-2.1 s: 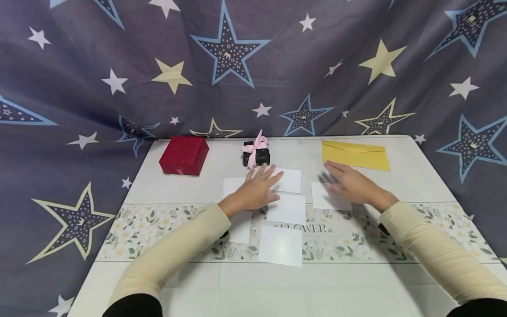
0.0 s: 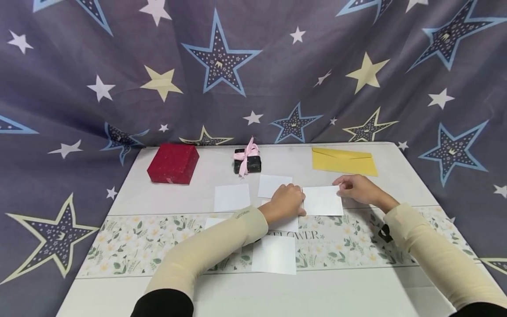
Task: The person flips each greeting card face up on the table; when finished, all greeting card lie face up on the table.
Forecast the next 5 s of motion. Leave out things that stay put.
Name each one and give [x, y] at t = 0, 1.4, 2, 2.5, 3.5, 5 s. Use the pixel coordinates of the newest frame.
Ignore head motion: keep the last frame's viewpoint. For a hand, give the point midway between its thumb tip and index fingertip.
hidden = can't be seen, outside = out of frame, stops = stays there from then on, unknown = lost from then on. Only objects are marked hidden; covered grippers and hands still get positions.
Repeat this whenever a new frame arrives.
greeting card with pink blossom branch: [322, 200] [324, 193] [327, 195] [326, 194] [324, 196] [326, 190]
left hand: [298, 206] [302, 193] [304, 191] [306, 197] [302, 200] [259, 223]
right hand: [330, 188] [330, 189] [330, 183] [328, 185] [326, 188] [291, 209]

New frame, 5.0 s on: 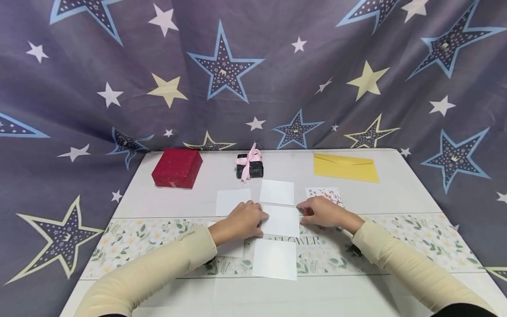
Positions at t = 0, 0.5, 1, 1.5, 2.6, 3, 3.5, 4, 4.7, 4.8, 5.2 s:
greeting card with sunflowers: [280, 220] [281, 221] [281, 220] [280, 218] [284, 209] [287, 208] [298, 215] [315, 223] [333, 230] stops
left hand: [261, 227] [261, 226] [260, 226] [255, 222] [258, 208] [262, 202] [277, 213] [294, 224] [310, 232] stops
right hand: [293, 213] [293, 213] [292, 212] [293, 209] [296, 206] [295, 208] [306, 213] [324, 220] [340, 225] stops

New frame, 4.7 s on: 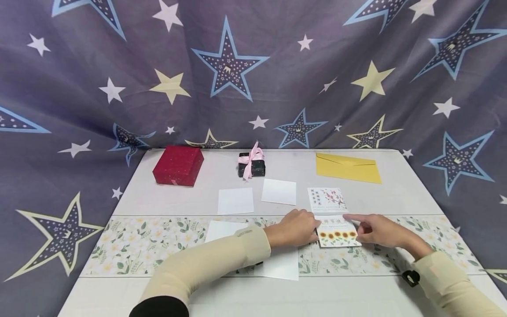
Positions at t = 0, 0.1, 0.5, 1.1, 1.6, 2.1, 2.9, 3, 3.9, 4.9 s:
left hand: [312, 232] [313, 231] [312, 231] [307, 223] [274, 203] [258, 194] [259, 196] [259, 196] [257, 193] [264, 183]
right hand: [342, 225] [343, 226] [344, 225] [339, 211] [319, 196] [296, 185] [293, 190] [291, 190] [291, 183] [294, 187]

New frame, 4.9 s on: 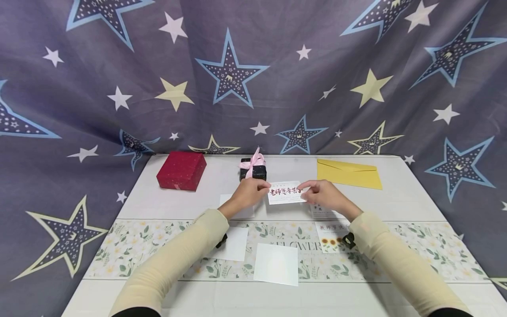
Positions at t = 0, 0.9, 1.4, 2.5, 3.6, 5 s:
greeting card with red calligraphy: [285, 192] [285, 207] stops
left hand: [265, 188] [269, 205] [269, 204] [268, 205] [255, 263] [256, 259]
right hand: [294, 192] [291, 205] [290, 206] [292, 204] [292, 244] [292, 253]

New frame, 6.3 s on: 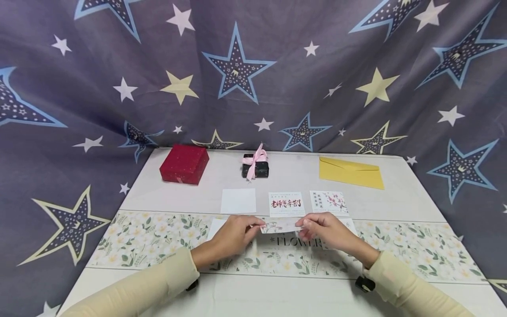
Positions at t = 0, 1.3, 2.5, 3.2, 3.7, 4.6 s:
greeting card with pink carnations: [282, 225] [287, 229] [290, 232] [290, 233] stops
left hand: [258, 225] [270, 225] [272, 229] [261, 223] [232, 204] [218, 207]
right hand: [294, 225] [294, 230] [296, 233] [293, 228] [275, 209] [248, 194]

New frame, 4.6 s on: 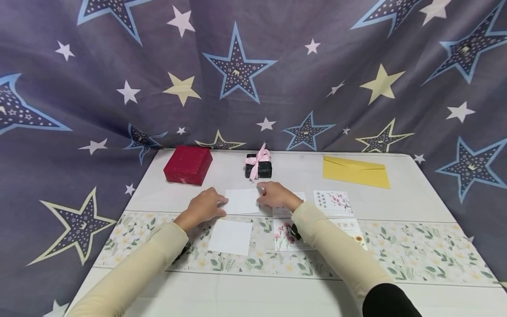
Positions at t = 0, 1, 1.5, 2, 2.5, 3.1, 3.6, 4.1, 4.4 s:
greeting card with red calligraphy: [242, 201] [242, 201] [241, 201] [239, 196] [236, 190] [236, 192] [239, 196] [239, 199] [240, 201]
left hand: [222, 207] [222, 207] [221, 205] [217, 204] [217, 191] [219, 184] [223, 189] [223, 193] [224, 195]
right hand: [251, 194] [251, 192] [250, 187] [247, 182] [247, 186] [243, 194] [244, 197] [245, 200] [246, 202]

